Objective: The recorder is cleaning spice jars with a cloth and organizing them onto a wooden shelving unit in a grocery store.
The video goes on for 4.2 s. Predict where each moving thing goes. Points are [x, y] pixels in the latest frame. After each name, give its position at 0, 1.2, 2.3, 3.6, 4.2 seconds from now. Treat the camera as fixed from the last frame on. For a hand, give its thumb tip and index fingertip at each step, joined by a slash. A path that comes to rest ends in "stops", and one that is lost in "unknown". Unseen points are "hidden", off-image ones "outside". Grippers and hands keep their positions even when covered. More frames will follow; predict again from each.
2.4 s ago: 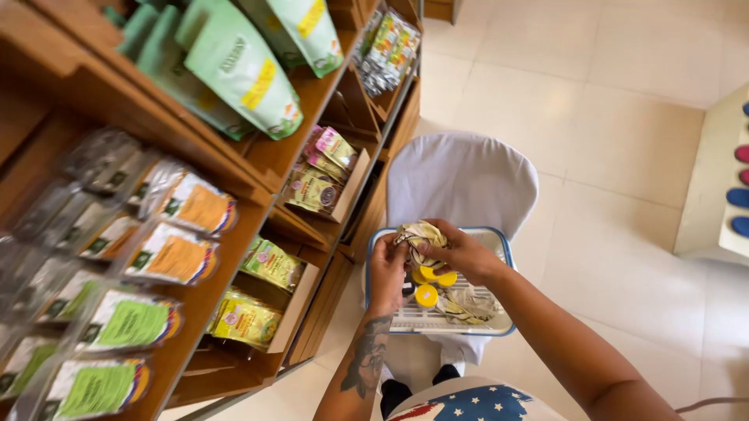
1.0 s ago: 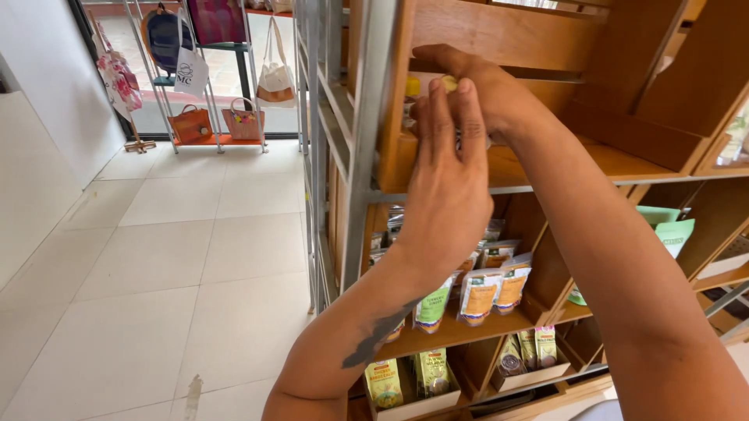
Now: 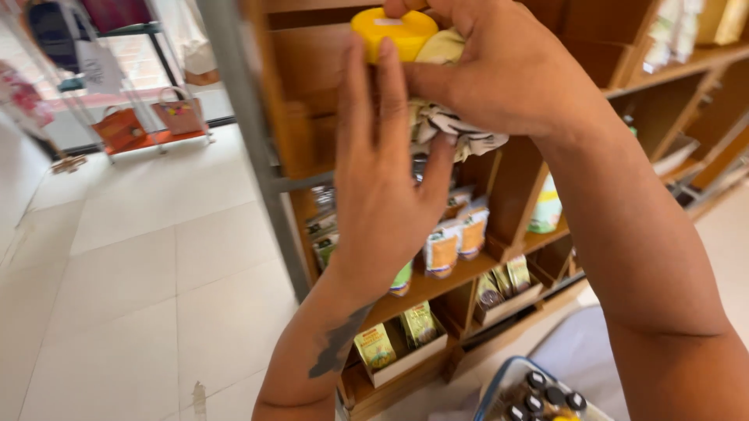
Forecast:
yellow cloth with dark stripes: [454, 108] outside outside stops
spice jar with yellow lid: [394, 37] outside outside stops
left hand: [446, 135]/[389, 50] outside outside outside outside
right hand: [405, 76]/[393, 20] outside outside outside outside

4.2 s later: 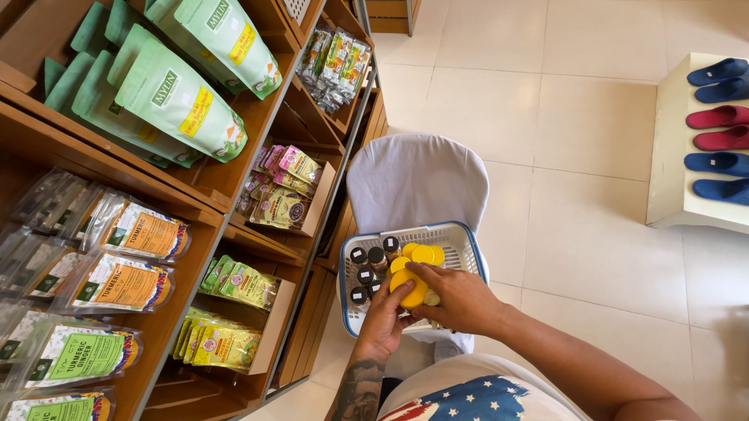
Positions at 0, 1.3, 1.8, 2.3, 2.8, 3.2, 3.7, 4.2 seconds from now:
yellow cloth with dark stripes: [432, 298] [435, 294] [431, 294] [430, 303] [436, 314] [439, 317] [434, 306] [440, 309]
spice jar with yellow lid: [408, 288] [413, 285] [410, 286] [410, 293] [419, 303] [428, 302] [424, 283] [431, 285]
left hand: [407, 285]/[409, 270] [412, 281]/[416, 272] [408, 282]/[412, 272] [409, 290]/[413, 281] [425, 296]/[418, 290] [414, 292]/[409, 292] [410, 304]/[405, 307] [411, 309]/[407, 309]
right hand: [416, 313]/[411, 264] [422, 308]/[417, 261] [421, 308]/[413, 262] [419, 316]/[416, 267] [419, 322]/[418, 284] [425, 316]/[425, 284] [419, 295]/[425, 270] [427, 297]/[431, 272]

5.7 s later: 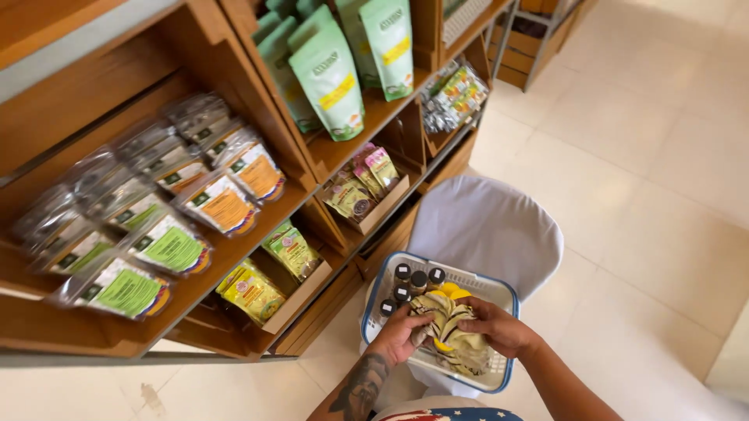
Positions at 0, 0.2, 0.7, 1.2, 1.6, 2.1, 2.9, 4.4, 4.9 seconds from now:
yellow cloth with dark stripes: [451, 323] [446, 315] [440, 306] [432, 318] [441, 328] [429, 332] [317, 362] [263, 405] [228, 409]
left hand: [430, 318]/[430, 307] [419, 301]/[417, 299] [416, 291]/[415, 284] [428, 305]/[428, 295] [422, 322]/[419, 308] [414, 329]/[409, 314] [310, 385]/[293, 343] outside/[245, 377] outside/[188, 405]
right hand: [461, 325]/[451, 310] [468, 298]/[459, 285] [472, 300]/[466, 294] [454, 294]/[458, 283] [455, 311]/[446, 310] [442, 325]/[448, 281] [337, 372]/[321, 347] [277, 407]/[258, 381] [263, 385]/[249, 370]

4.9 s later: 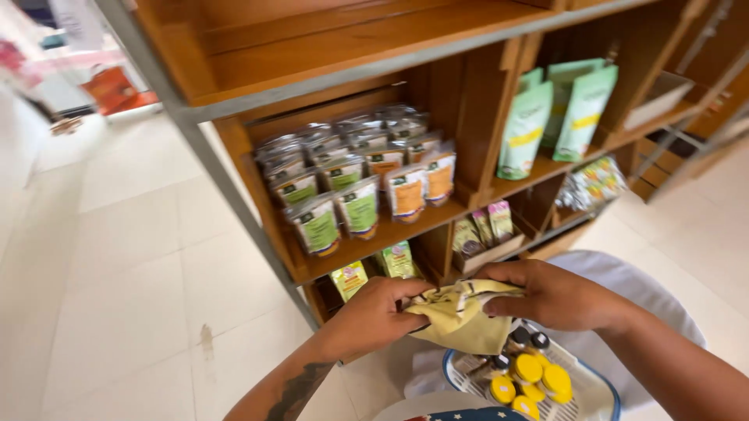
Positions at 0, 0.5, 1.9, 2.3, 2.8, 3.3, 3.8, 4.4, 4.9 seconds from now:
yellow cloth with dark stripes: [462, 315] [397, 267] [398, 9] [347, 10] [262, 27] [380, 9] outside outside [306, 27]
left hand: [421, 320]/[434, 298] [346, 285]/[363, 256] [388, 51]/[383, 62] [344, 53]/[340, 70] [262, 66]/[267, 81] [378, 29]/[370, 37] [422, 26]/[409, 28] [443, 45]/[434, 23] [290, 48]/[283, 16]
right hand: [492, 310]/[473, 296] [448, 259]/[409, 243] [412, 18]/[406, 28] [353, 40]/[355, 34] [290, 53]/[292, 59] [403, 34]/[409, 42] [458, 5]/[455, 18] [465, 24]/[465, 27] [328, 35]/[321, 26]

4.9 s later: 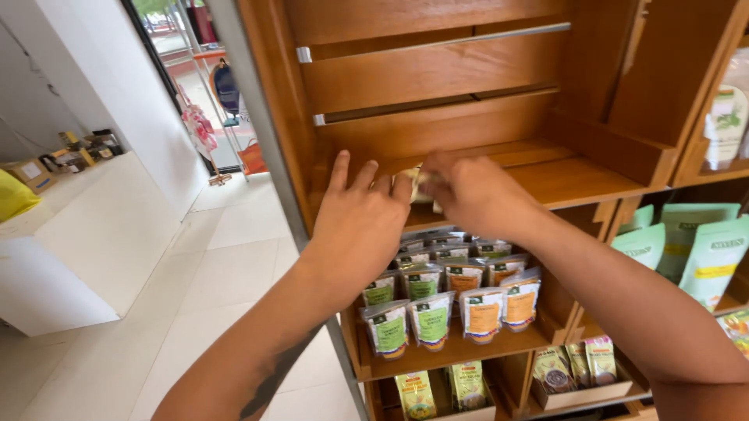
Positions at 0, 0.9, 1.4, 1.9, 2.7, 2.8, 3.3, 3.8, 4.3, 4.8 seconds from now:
yellow cloth with dark stripes: [415, 185] [308, 162] [363, 186] [372, 198] [471, 153] [457, 152] [511, 140] [545, 125] [625, 136] [580, 163]
left hand: [397, 204]/[397, 178] [374, 218]/[376, 215] [382, 224]/[386, 186] [419, 236]/[399, 191] [512, 211]/[451, 195] [467, 196]/[424, 181] [502, 172]/[483, 163] [546, 149]/[544, 141] [619, 178]/[606, 169] [546, 186]/[540, 185]
right hand: [434, 193]/[429, 179] [361, 208]/[327, 193] [454, 226]/[463, 204] [440, 242]/[417, 216] [481, 185]/[476, 183] [461, 184]/[445, 179] [532, 168]/[528, 168] [574, 134]/[569, 136] [645, 153]/[644, 155] [593, 201]/[567, 177]

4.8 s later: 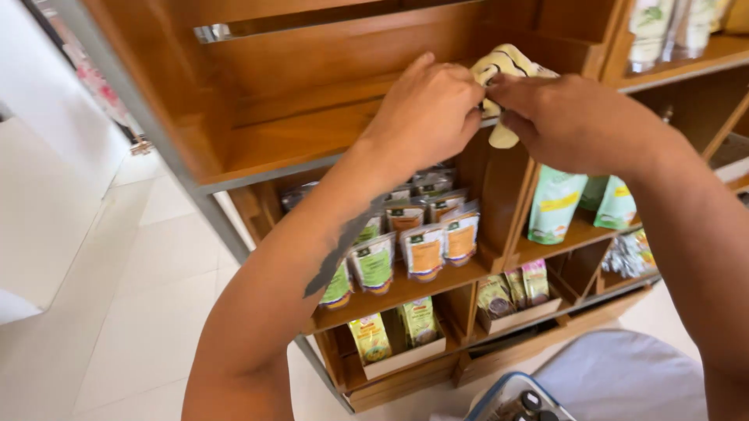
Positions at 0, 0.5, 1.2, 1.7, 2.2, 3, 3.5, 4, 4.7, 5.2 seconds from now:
yellow cloth with dark stripes: [503, 82] [292, 111] [329, 121] [320, 115] [302, 141] [287, 121] [278, 108] [415, 86] [423, 77] [508, 46]
left hand: [470, 110]/[466, 110] [305, 164]/[276, 129] [375, 170]/[311, 124] [356, 155]/[304, 120] [287, 171]/[255, 122] [281, 181]/[271, 151] [323, 166]/[294, 115] [458, 140]/[408, 144] [436, 115]/[397, 113] [489, 88]/[483, 95]
right hand: [516, 122]/[492, 99] [338, 158]/[303, 138] [395, 140]/[361, 119] [369, 137]/[343, 115] [324, 142]/[311, 133] [333, 118]/[332, 100] [373, 133]/[343, 121] [466, 111]/[425, 95] [448, 92]/[427, 96] [525, 55]/[525, 58]

